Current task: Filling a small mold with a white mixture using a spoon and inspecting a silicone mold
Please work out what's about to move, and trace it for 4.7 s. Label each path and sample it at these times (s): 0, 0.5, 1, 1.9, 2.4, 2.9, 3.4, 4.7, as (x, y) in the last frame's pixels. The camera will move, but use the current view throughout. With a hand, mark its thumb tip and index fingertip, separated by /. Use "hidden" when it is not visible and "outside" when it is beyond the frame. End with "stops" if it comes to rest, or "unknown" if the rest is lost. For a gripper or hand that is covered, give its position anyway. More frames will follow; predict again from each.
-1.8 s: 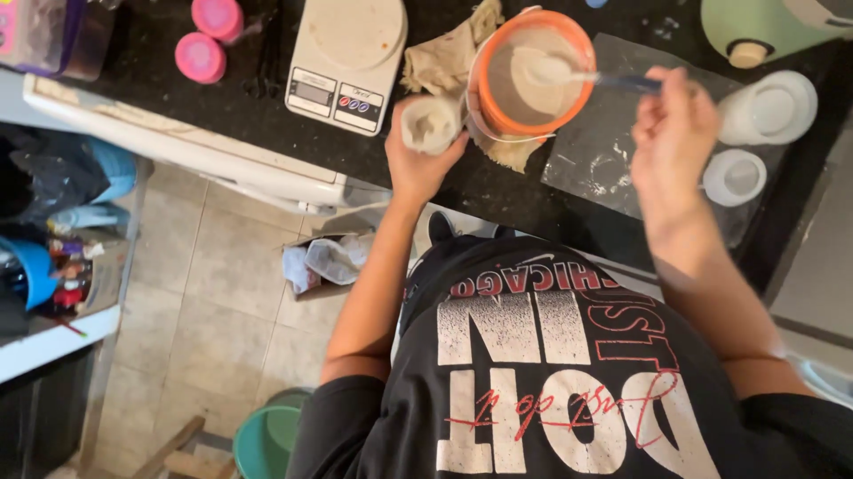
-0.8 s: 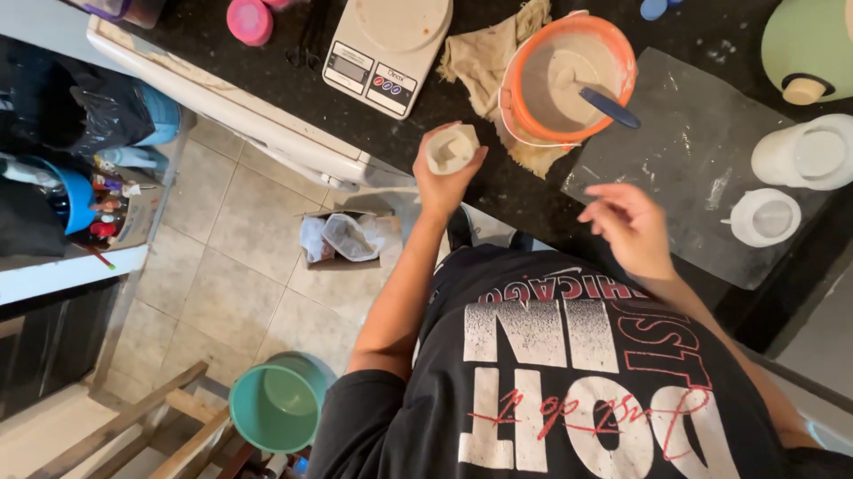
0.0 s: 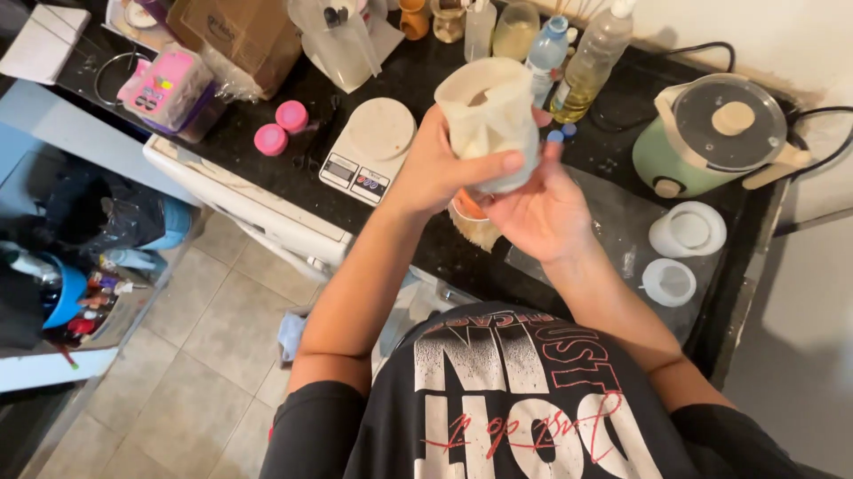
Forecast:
translucent white silicone mold: (490, 124) (518, 122) (519, 131) (501, 134) (416, 211) (416, 216) (416, 213) (420, 197)
left hand: (540, 174)/(524, 88) (559, 162)/(547, 88) (547, 172)/(544, 98) (536, 175)/(515, 102) (440, 218)/(406, 188) (427, 216)/(409, 189) (428, 214)/(407, 188) (414, 218)/(394, 171)
right hand: (546, 137)/(505, 125) (538, 162)/(525, 146) (507, 199)/(508, 161) (507, 185)/(497, 154) (412, 239)/(426, 201) (404, 228)/(417, 195) stops

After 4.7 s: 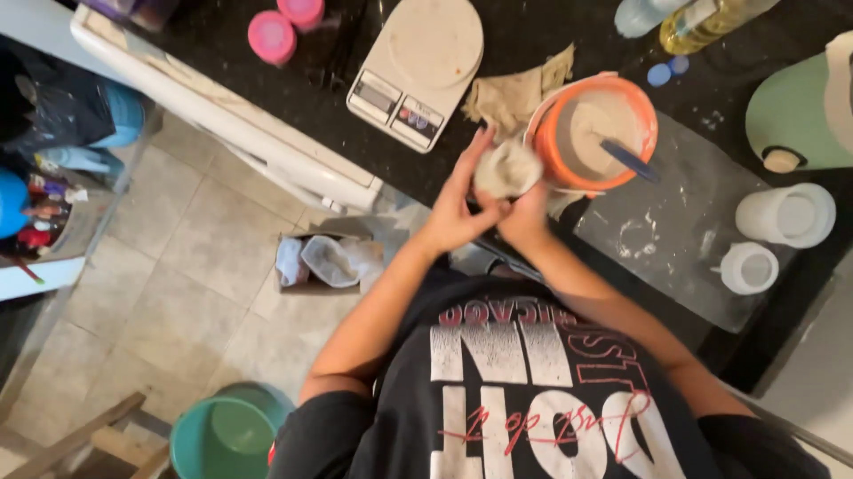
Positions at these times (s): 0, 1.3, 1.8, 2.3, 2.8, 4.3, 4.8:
translucent white silicone mold: (507, 170) (802, 115) (779, 75) (803, 121) (796, 86) (823, 58) outside
left hand: (504, 206)/(484, 137) (678, 110)/(732, 104) (716, 168)/(723, 107) (652, 133)/(702, 111) (691, 159)/(699, 115) (678, 157)/(745, 133) (761, 198)/(845, 183)
right hand: (475, 196)/(494, 160) (832, 167)/outside (799, 114)/(824, 25) (832, 202)/(839, 60) (793, 211)/outside outside/(790, 307) (720, 296)/(772, 227)

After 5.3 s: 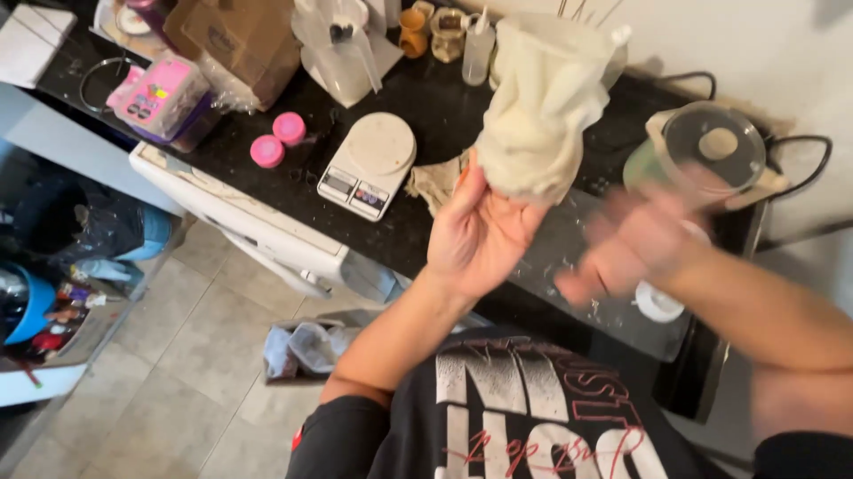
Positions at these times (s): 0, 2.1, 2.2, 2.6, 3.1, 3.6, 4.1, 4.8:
translucent white silicone mold: (540, 109) (548, 104) (546, 118) (478, 227) (416, 222) stops
left hand: (477, 167)/(498, 132) (472, 154)/(493, 125) (472, 162)/(492, 134) (444, 229)/(452, 217) (427, 227)/(408, 193) (424, 225)/(406, 194) stops
right hand: (574, 281)/(600, 235) (660, 224)/(683, 216) (574, 274)/(728, 193) (450, 245)/(468, 189) (401, 237)/(416, 197) (400, 235)/(412, 196) (401, 236)/(412, 195) (397, 230)/(409, 193)

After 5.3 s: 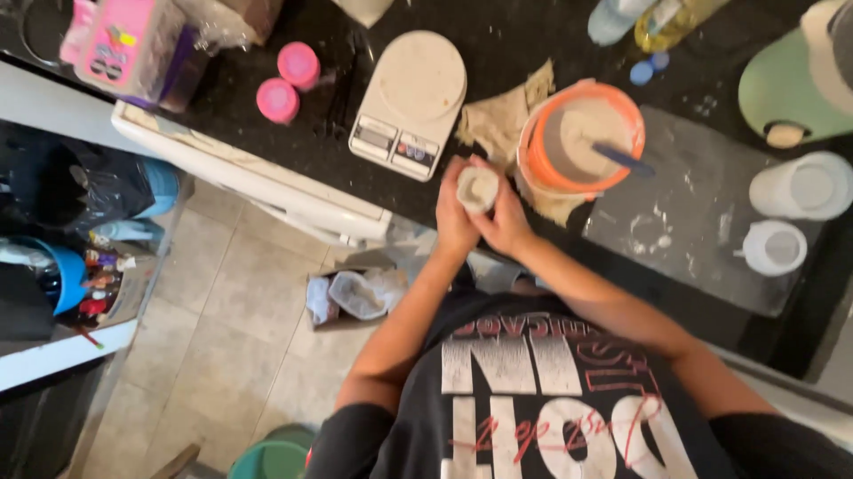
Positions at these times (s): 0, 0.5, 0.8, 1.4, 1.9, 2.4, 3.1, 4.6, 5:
translucent white silicone mold: (476, 189) (474, 204) (471, 207) (495, 180) (538, 139) (579, 138) (574, 146) (503, 154) (511, 161)
spoon with dark blue handle: (602, 150) (601, 157) (613, 140) (605, 170) (734, 143) (761, 93) (751, 122) (635, 149) (603, 174)
left hand: (489, 203)/(455, 168) (501, 208)/(470, 175) (499, 211)/(460, 176) (510, 188)/(482, 148) (547, 159)/(529, 103) (593, 157)/(572, 98) (587, 164)/(566, 103) (528, 165)/(493, 119) (532, 166)/(502, 126)
right hand: (467, 215)/(481, 167) (616, 181)/(647, 164) (638, 134)/(635, 128) (670, 165)/(654, 161) (851, 142)/(831, 146) outside outside (693, 143)/(680, 142) (641, 166)/(629, 165)

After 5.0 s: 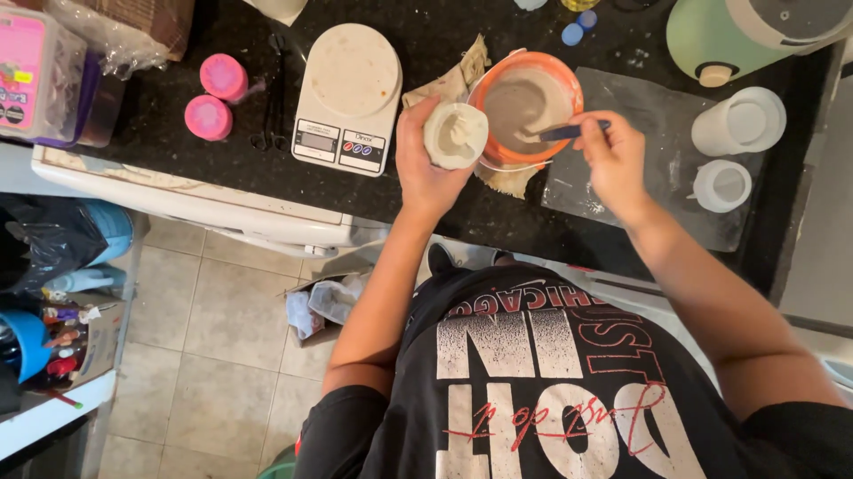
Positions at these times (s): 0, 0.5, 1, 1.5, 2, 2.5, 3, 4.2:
translucent white silicone mold: (454, 136) (473, 108) (520, 88) (537, 96) (532, 95) (512, 102) (441, 168) (432, 176)
spoon with dark blue handle: (554, 134) (626, 102) outside (688, 9) (655, 53) (643, 36) (562, 111) (542, 106)
left hand: (477, 137)/(438, 100) (487, 127)/(456, 70) (532, 112)/(506, 48) (556, 115)/(528, 52) (550, 114)/(521, 50) (523, 126)/(496, 63) (466, 165)/(426, 145) (443, 180)/(410, 156)
right hand: (587, 121)/(575, 121) (695, 93)/(675, 95) outside outside/(796, 23) (755, 23)/(716, 32) (737, 7)/(719, 12) (603, 98)/(610, 83) (422, 199)/(426, 150)

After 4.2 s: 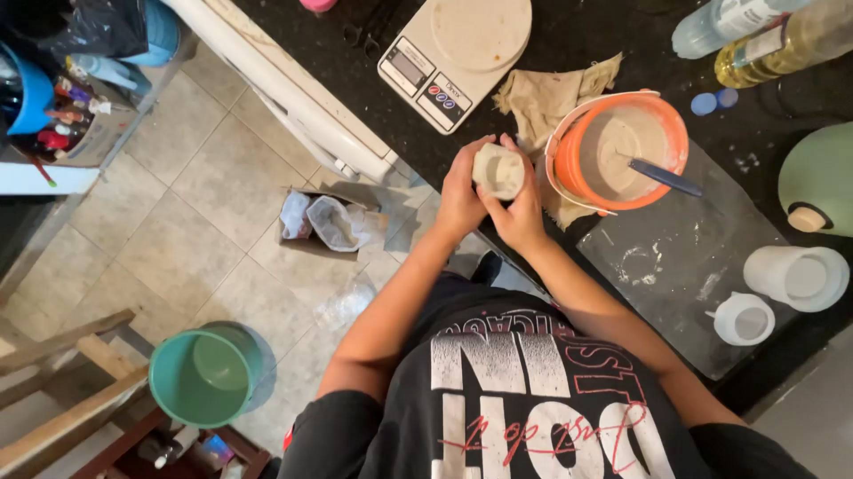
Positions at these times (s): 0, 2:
translucent white silicone mold: (498, 172) (729, 177)
left hand: (505, 181)/(489, 141) (551, 200)/(615, 191)
right hand: (476, 188)/(508, 144) (551, 316)/(562, 264)

